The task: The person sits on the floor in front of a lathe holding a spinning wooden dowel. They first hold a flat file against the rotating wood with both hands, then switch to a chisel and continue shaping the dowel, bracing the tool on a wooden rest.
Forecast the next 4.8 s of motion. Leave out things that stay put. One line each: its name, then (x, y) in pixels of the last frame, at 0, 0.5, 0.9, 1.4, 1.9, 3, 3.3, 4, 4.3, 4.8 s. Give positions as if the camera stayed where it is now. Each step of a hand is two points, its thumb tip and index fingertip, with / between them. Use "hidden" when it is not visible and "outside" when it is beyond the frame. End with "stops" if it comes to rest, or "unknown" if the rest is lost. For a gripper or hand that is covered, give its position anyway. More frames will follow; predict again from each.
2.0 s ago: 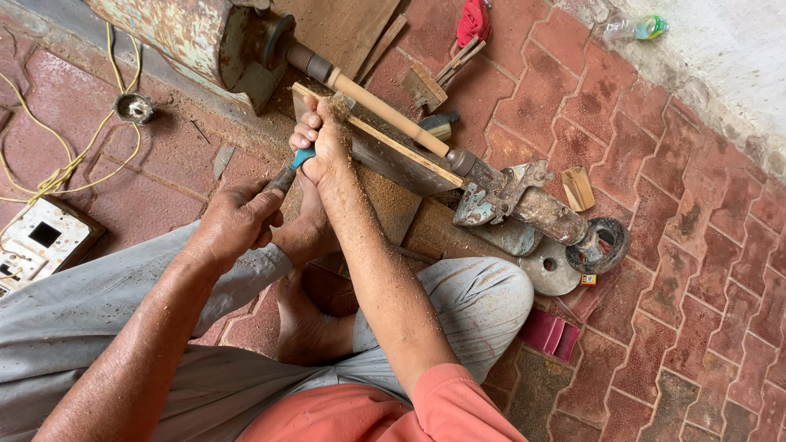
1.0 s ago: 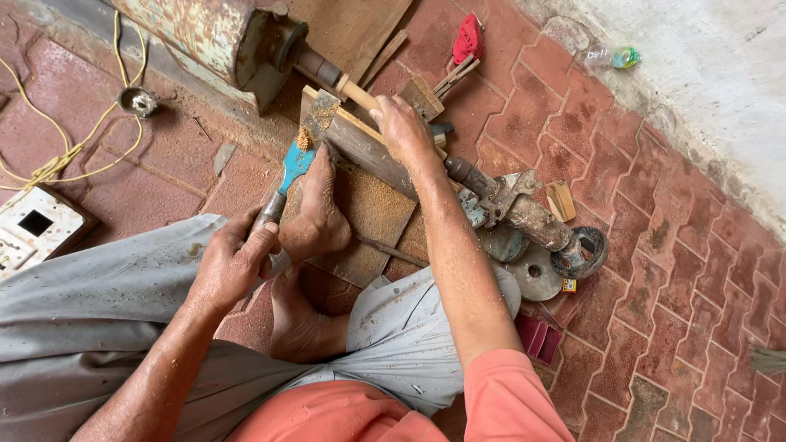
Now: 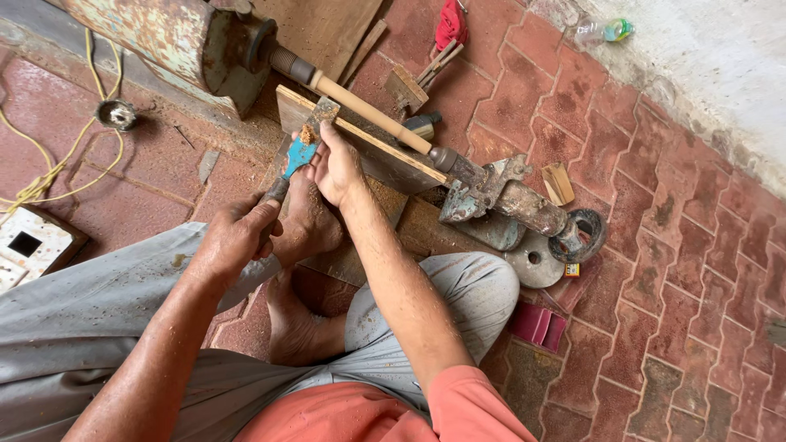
flat chisel with blue-painted blade and dark handle: (292, 165) (304, 166) (298, 164) (289, 160) (283, 160) (310, 173) (316, 176) (331, 182) (337, 185) (350, 193)
left hand: (275, 203)/(281, 218) (285, 202)/(294, 208) (276, 198)/(286, 205) (266, 194)/(276, 198) (262, 192)/(271, 198) (297, 209)/(300, 218) (306, 214)/(306, 225) (320, 221)/(324, 224) (328, 225)/(330, 233) (343, 234)/(345, 221)
right hand: (327, 120)/(302, 131) (337, 113)/(315, 119) (332, 109)/(307, 119) (326, 102)/(301, 111) (320, 100)/(296, 111) (340, 112)/(318, 126) (346, 116)/(324, 125) (357, 126)/(337, 135) (363, 130)/(343, 139) (374, 138)/(354, 145)

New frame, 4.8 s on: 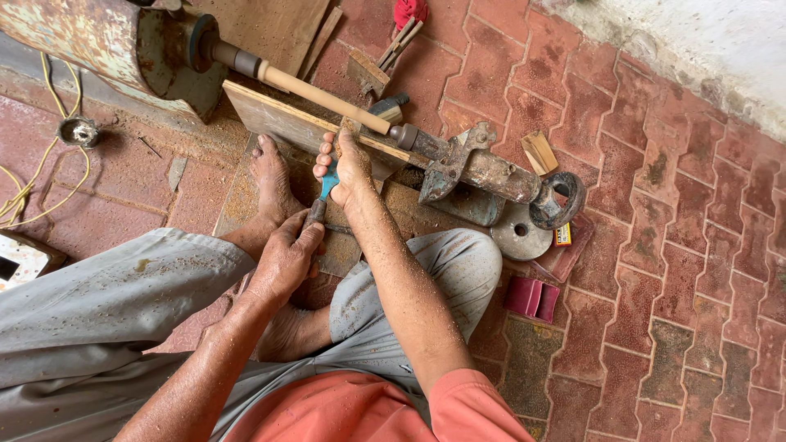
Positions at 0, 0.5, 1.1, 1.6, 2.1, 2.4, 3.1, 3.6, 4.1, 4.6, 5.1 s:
flat chisel with blue-painted blade and dark handle: (327, 185) (335, 190) (333, 189) (342, 195) (351, 197) (354, 197) (353, 197) (354, 198) (344, 196) (354, 198) (338, 192)
left hand: (320, 225)/(323, 213) (329, 232)/(328, 216) (327, 232)/(328, 218) (334, 238)/(334, 222) (345, 239)/(341, 224) (348, 241)/(344, 225) (350, 240)/(345, 226) (351, 240)/(348, 224) (340, 239)/(336, 221) (351, 240)/(346, 224) (330, 235)/(328, 218)
right hand: (347, 128)/(328, 138) (355, 131)/(335, 142) (353, 134)/(334, 144) (360, 141)/(343, 150) (369, 141)/(351, 151) (371, 141)/(353, 150) (368, 141)/(349, 150) (370, 141)/(351, 149) (360, 138)/(339, 145) (371, 141)/(352, 149) (359, 135)/(338, 143)

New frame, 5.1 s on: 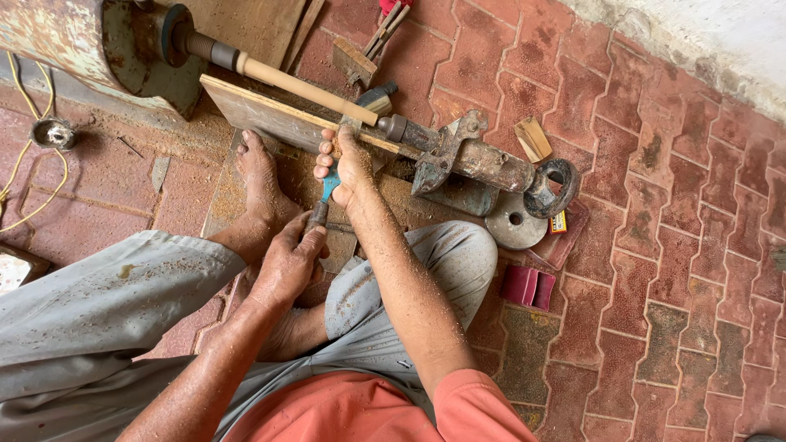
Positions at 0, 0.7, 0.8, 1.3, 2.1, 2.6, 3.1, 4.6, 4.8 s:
flat chisel with blue-painted blade and dark handle: (329, 187) (314, 182) (311, 181) (299, 177) (278, 169) (267, 165) (260, 163) (245, 154) (240, 153)
left hand: (322, 231)/(320, 213) (304, 223)/(311, 212) (302, 220)/(309, 226) (287, 217)/(294, 211) (263, 210)/(270, 201) (248, 204)/(256, 196) (244, 201)/(250, 216) (226, 194)/(235, 212) (218, 192)/(233, 193)
right hand: (348, 126)/(327, 135) (334, 122)/(313, 130) (332, 120)/(311, 129) (321, 114)/(300, 123) (302, 106)/(280, 116) (291, 99)/(270, 112) (284, 95)/(263, 108) (271, 88)/(249, 102) (270, 89)/(246, 100)

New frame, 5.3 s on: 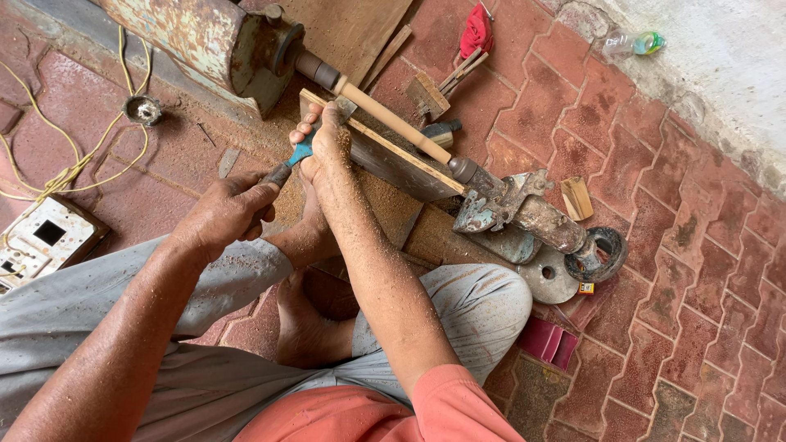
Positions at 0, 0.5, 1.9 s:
flat chisel with blue-painted blade and dark handle: (298, 155) (302, 157) (439, 272)
left hand: (273, 186)/(281, 183) (281, 191)/(289, 188) (2, 242)/outside
right hand: (337, 99)/(313, 106) (337, 96)/(312, 105) (432, 224)/(420, 234)

